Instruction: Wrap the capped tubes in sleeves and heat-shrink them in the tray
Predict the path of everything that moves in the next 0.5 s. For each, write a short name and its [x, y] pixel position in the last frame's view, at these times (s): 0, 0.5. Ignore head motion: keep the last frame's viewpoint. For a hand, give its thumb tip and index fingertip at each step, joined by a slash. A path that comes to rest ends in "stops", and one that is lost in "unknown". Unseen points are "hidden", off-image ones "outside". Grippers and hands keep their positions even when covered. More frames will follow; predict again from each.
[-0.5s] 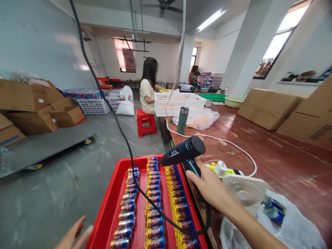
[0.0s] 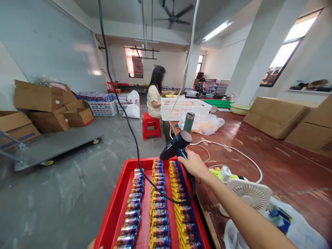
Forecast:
right hand: [180, 157]/[181, 156] [181, 162]/[181, 162]

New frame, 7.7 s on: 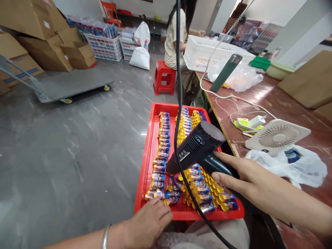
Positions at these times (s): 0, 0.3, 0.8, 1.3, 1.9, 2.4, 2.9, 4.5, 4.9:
black heat gun: [198, 147] [194, 153] [201, 150] [208, 147] [200, 145] [210, 144] [207, 141] [225, 134] [209, 135]
left hand: [166, 232]/[171, 222] outside [155, 181]/[156, 183] [158, 173]/[157, 176] [135, 148]/[140, 152] [162, 180]/[163, 180] unknown

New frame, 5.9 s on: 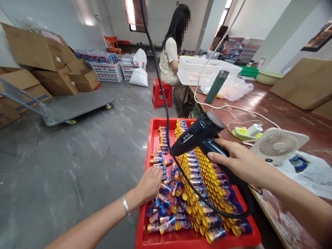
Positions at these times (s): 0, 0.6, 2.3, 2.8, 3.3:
black heat gun: [199, 135] [203, 141] [195, 140] [192, 121] [203, 118]
bunch of yellow-capped sleeved tubes: [163, 180] [173, 175] [166, 180] [166, 180] [162, 161]
left hand: [161, 180]/[162, 177] [173, 200]/[171, 198] unknown
right hand: [208, 152]/[204, 142] [218, 156]/[210, 147] [209, 152]/[204, 142] [201, 136]/[197, 130] [212, 130]/[208, 128]

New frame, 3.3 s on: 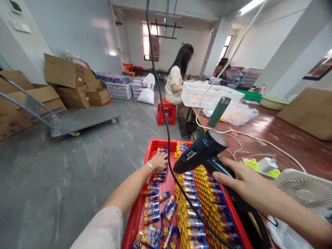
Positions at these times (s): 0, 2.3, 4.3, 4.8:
black heat gun: [203, 151] [182, 163] [179, 149] [174, 136]
bunch of yellow-capped sleeved tubes: [154, 197] hidden [142, 204] [142, 204]
right hand: [213, 170]/[209, 163] [194, 181]/[193, 168] [186, 166]/[190, 152] [179, 148]/[180, 146]

